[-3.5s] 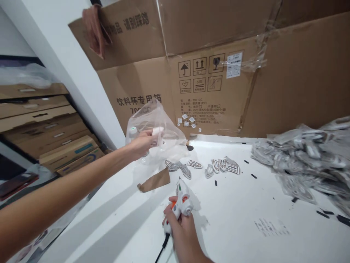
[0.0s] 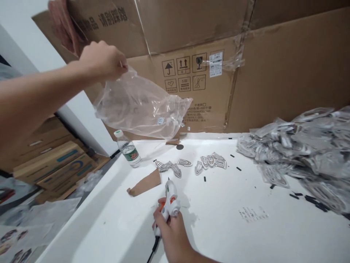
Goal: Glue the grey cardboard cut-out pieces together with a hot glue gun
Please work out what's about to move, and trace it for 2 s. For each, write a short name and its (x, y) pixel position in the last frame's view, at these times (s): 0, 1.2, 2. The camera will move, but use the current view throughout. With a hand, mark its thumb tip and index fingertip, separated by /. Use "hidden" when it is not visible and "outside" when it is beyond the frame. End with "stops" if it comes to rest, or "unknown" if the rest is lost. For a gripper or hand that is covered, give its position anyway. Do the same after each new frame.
clear plastic bag: (141, 106) (160, 129) (160, 129)
left hand: (125, 69)/(113, 66) (154, 241)/(147, 241) unknown
right hand: (155, 207)/(158, 204) (162, 207)/(155, 211) (138, 248)/(139, 238)

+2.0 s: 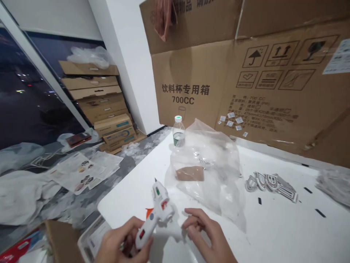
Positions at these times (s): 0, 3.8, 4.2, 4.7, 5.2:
clear plastic bag: (209, 168) (324, 156) (324, 107) (254, 111) (221, 113)
right hand: (190, 224)/(184, 214) outside outside/(344, 88) outside/(337, 113) (333, 158)/(298, 139)

